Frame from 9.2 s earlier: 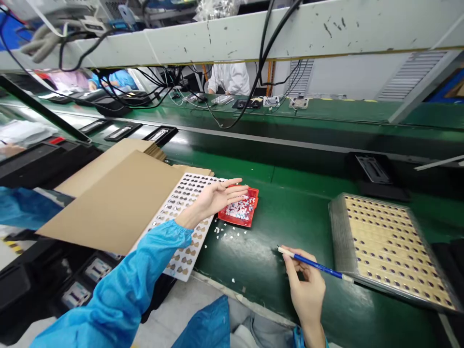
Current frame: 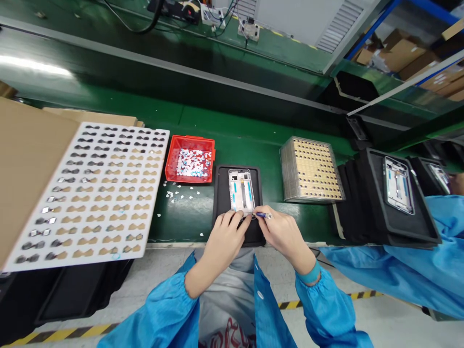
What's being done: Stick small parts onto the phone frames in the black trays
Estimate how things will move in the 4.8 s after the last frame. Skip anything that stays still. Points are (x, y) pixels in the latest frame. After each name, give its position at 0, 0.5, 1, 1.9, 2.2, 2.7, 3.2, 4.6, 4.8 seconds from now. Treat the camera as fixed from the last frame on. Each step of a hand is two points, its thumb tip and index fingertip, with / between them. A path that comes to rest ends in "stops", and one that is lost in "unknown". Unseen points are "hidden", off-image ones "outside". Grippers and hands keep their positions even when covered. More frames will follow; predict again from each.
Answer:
blue pen-shaped pick tool: (262, 215) (287, 204) (229, 201) (123, 146) (268, 155) (254, 158) (253, 157) (256, 172) (253, 149)
black rimmed tray with phone frame: (239, 204) (239, 204) (239, 204) (239, 204) (239, 204) (239, 204) (239, 204) (241, 149) (242, 128)
right hand: (259, 213)/(252, 214) (265, 206)/(267, 205) (194, 212)/(186, 213) (83, 168)/(102, 165) (240, 167)/(250, 164) (247, 167)/(244, 163) (247, 167)/(243, 163) (240, 178)/(244, 177) (233, 151)/(240, 152)

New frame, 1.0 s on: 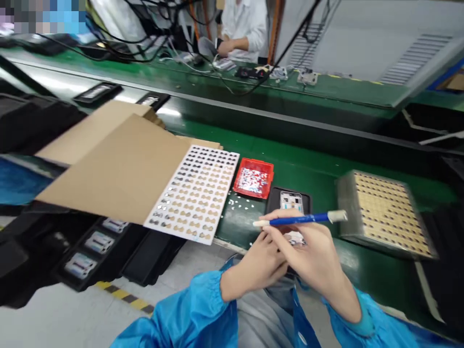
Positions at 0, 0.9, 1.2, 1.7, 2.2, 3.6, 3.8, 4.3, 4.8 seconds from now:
blue pen-shaped pick tool: (299, 219) (225, 167) (330, 187) (308, 187) (307, 186) (310, 201) (308, 179) (370, 193) (399, 188)
black rimmed tray with phone frame: (289, 213) (289, 213) (289, 213) (289, 213) (289, 213) (301, 178) (303, 161) (324, 138) (324, 138)
right hand: (268, 221)/(262, 220) (204, 177)/(209, 177) (301, 193)/(308, 193) (299, 195)/(296, 191) (299, 194)/(295, 190) (293, 203)/(297, 203) (289, 178)/(295, 180) (351, 185)/(345, 185) (374, 191)/(372, 194)

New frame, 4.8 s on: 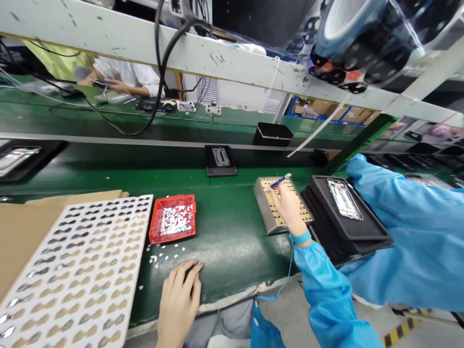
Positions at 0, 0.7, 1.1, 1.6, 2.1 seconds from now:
blue pen-shaped pick tool: (278, 182) (241, 244) (234, 248) (228, 252) (232, 251)
left hand: (194, 274)/(203, 265) (209, 254)/(210, 258) (205, 258)/(211, 256) (201, 269)/(211, 258) (201, 261)/(211, 257)
right hand: (268, 189)/(269, 190) (219, 252)/(223, 249) (218, 254)/(221, 251) (219, 256)/(217, 256) (223, 253)/(221, 255)

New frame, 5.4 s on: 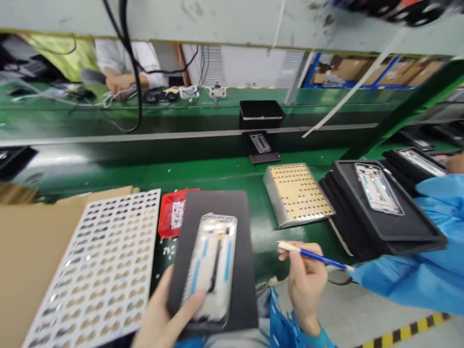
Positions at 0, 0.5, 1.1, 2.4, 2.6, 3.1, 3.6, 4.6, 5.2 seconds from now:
blue pen-shaped pick tool: (315, 256) (285, 263) (276, 280) (261, 266) (162, 304) (34, 313) (173, 280) (260, 205) (252, 210)
right hand: (289, 244)/(287, 246) (261, 262)/(260, 263) (258, 271)/(257, 273) (241, 270)/(252, 266) (124, 324)/(123, 321) (28, 331)/(28, 327) (152, 300)/(172, 284) (249, 213)/(247, 212) (248, 215)/(247, 216)

